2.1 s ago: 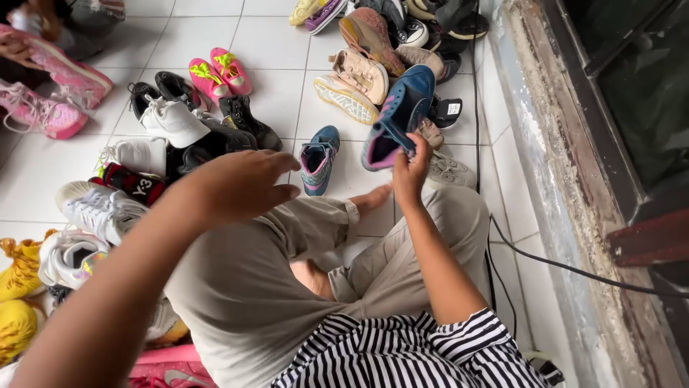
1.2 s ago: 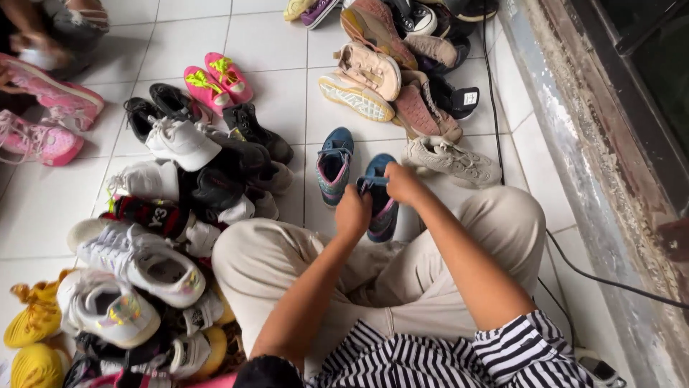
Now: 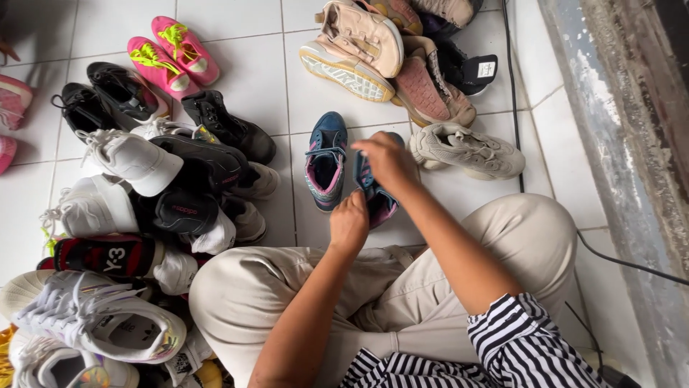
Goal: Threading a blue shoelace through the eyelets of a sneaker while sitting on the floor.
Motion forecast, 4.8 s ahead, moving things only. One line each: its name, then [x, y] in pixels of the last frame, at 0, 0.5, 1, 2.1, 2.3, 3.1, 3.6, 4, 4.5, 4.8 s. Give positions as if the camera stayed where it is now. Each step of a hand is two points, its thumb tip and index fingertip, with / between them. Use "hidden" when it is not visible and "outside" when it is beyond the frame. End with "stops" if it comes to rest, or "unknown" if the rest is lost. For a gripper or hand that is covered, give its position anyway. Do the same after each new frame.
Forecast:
blue high-top sneaker with pink lining: [381, 189] [368, 181] [366, 177] [367, 174] [366, 175] [367, 179] stops
blue high-top sneaker, laced and strapped: [326, 160] [326, 160] [307, 141] stops
left hand: [360, 201]/[357, 197] [360, 188]/[349, 188] [351, 178]/[342, 176] [348, 189]/[335, 170] [345, 187]/[331, 167] [346, 190]/[339, 181] [351, 189]/[337, 174] [338, 194]/[327, 181] [341, 189]/[324, 177] [345, 192]/[332, 182]
right hand: [364, 153]/[353, 144] [362, 180]/[360, 175] [365, 194]/[342, 164] [363, 179]/[365, 184] [359, 183]/[351, 181] [352, 188]/[346, 182] [363, 203]/[357, 201] [348, 198]/[346, 201] [346, 194]/[362, 202] [356, 186]/[352, 179]

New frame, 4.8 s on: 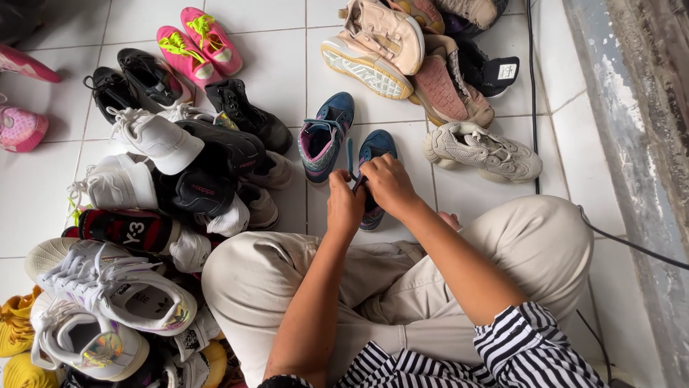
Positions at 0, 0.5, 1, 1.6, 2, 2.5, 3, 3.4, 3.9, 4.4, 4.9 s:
blue high-top sneaker with pink lining: [376, 175] [382, 178] [397, 189] [376, 170] [371, 175] [372, 172] [370, 175] [373, 175] [374, 175] [374, 175] [373, 168]
blue shoelace: hidden hidden hidden hidden hidden [370, 171] [370, 171] [370, 171] [381, 177] [390, 153] [404, 145]
left hand: [359, 187]/[347, 176] [351, 183]/[345, 176] [343, 177]/[345, 168] [359, 185]/[354, 181] [361, 185]/[355, 173] [359, 186]/[354, 174] [370, 184]/[364, 160] [370, 178]/[367, 174] [374, 182]/[384, 165] [385, 188]/[375, 172] [397, 188]/[390, 189]
right hand: [370, 182]/[367, 175] [368, 184]/[367, 187] [362, 181]/[361, 183] [375, 172]/[374, 179] [376, 186]/[379, 182] [376, 198]/[377, 203] [380, 177]/[378, 175] [383, 197]/[384, 206] [379, 197]/[381, 201] [420, 115]/[413, 127] [410, 120]/[412, 120]

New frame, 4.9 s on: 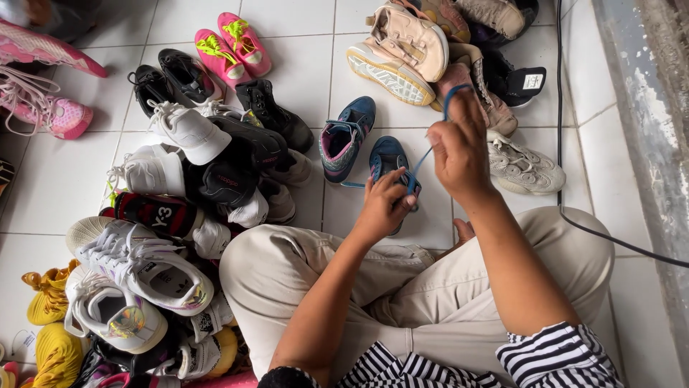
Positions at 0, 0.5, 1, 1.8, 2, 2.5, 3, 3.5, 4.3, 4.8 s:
blue high-top sneaker with pink lining: [392, 178] [394, 184] [394, 184] [389, 188] [396, 190] [397, 198] [405, 209] [420, 202] [411, 177] [382, 203]
blue shoelace: [424, 157] [426, 155] [419, 268] [410, 272] stops
left hand: [415, 198]/[408, 199] [350, 172]/[363, 171] [394, 219]/[388, 223] [378, 187]/[369, 194] [375, 196]/[365, 183] [365, 190]/[362, 177] [361, 188]/[362, 182] [361, 184]/[361, 181] [362, 187]/[358, 186] [378, 206]/[382, 191]
right hand: [432, 132]/[433, 132] [483, 123]/[521, 83] [411, 165]/[417, 147] [400, 199]/[403, 181] [391, 207]/[404, 181] [373, 195]/[377, 193] [380, 193]/[386, 202] [378, 195]/[385, 203] [372, 188]/[376, 187] [383, 194]/[390, 199]

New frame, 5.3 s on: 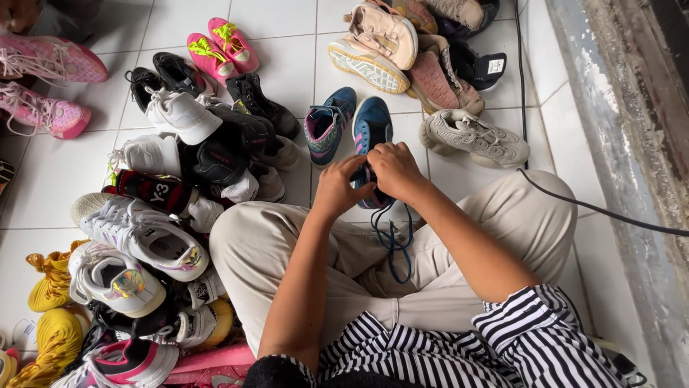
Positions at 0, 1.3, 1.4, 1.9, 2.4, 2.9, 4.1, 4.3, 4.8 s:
blue high-top sneaker with pink lining: [372, 149] [363, 164] [363, 160] [363, 157] [362, 155] [368, 164] stops
blue shoelace: [394, 241] [394, 241] [394, 241] [394, 241] [394, 241] [392, 230] [382, 220] [350, 152] [400, 48]
left hand: [375, 187]/[367, 157] [349, 177]/[350, 170] [368, 181]/[362, 174] [382, 191]/[376, 179] [382, 179]/[374, 179] [360, 156]/[360, 171] [371, 175]/[362, 167] [336, 113]/[336, 116] [382, 48]/[378, 12]
right hand: [378, 165]/[379, 172] [427, 105]/[428, 93] [407, 120]/[413, 109] [383, 147]/[385, 144] [395, 152]/[383, 138] [381, 160]/[374, 155] [384, 157]/[378, 161] [391, 154]/[388, 152] [422, 110]/[423, 93]

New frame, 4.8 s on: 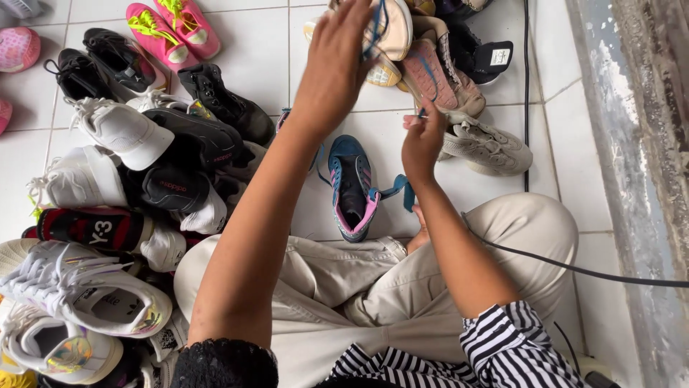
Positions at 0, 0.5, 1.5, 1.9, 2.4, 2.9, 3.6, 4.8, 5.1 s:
blue high-top sneaker with pink lining: [352, 188] [352, 188] [352, 191] [354, 190] [360, 170] [350, 184] [355, 186] [364, 187] [360, 187]
blue shoelace: [404, 59] [367, 120] [366, 122] [369, 123] [384, 115] [371, 121] stops
left hand: [379, 56]/[375, 9] [368, 162]/[360, 147] [344, 153]/[346, 158] [347, 181]/[330, 167] [336, 174]/[327, 144] [324, 189]/[316, 166] [336, 193]/[331, 169] [347, 195]/[339, 170] [348, 194]/[339, 170]
right hand: [422, 120]/[423, 99] [368, 145]/[365, 126] [364, 155]/[356, 151] [379, 160]/[375, 158] [381, 143]/[377, 137] [373, 159]/[369, 158] [375, 160]/[373, 163] [379, 160]/[383, 163] [362, 166]/[377, 166]

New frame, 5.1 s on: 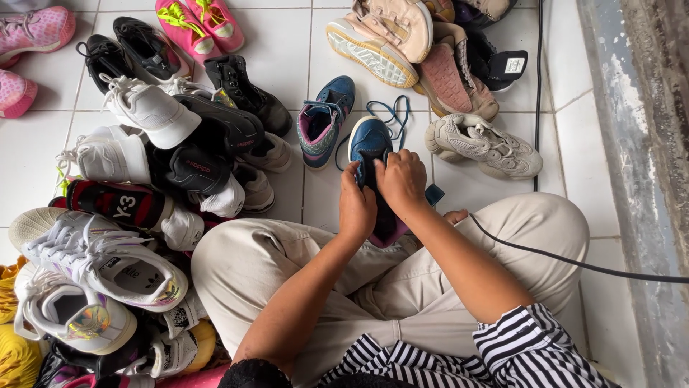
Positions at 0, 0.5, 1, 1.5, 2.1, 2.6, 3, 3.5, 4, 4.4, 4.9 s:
blue high-top sneaker with pink lining: [376, 181] [369, 186] [373, 183] [375, 179] [371, 193] [376, 189] [377, 187] [376, 186] [376, 186] [378, 189] [379, 198]
blue shoelace: [390, 116] [388, 120] [390, 118] [327, 145] [386, 134] [326, 152] [358, 154] [387, 140] [399, 133] [399, 144] [419, 151]
left hand: [363, 187]/[356, 164] [360, 174]/[357, 153] [367, 164]/[362, 167] [245, 136]/[243, 139] [368, 176]/[361, 175] [246, 146]/[240, 144] [333, 156]/[340, 154] [354, 153]/[359, 133] [355, 163]/[339, 148] [378, 180]/[358, 163] [363, 173]/[366, 169]
right hand: [377, 162]/[391, 163] [380, 162]/[382, 162] [385, 159]/[386, 159] [391, 157]/[392, 156] [377, 166]/[376, 164] [394, 168]/[398, 172] [382, 153]/[382, 141] [360, 162]/[356, 143] [460, 118]/[465, 112] [430, 119]/[427, 112] [382, 165]/[381, 166]

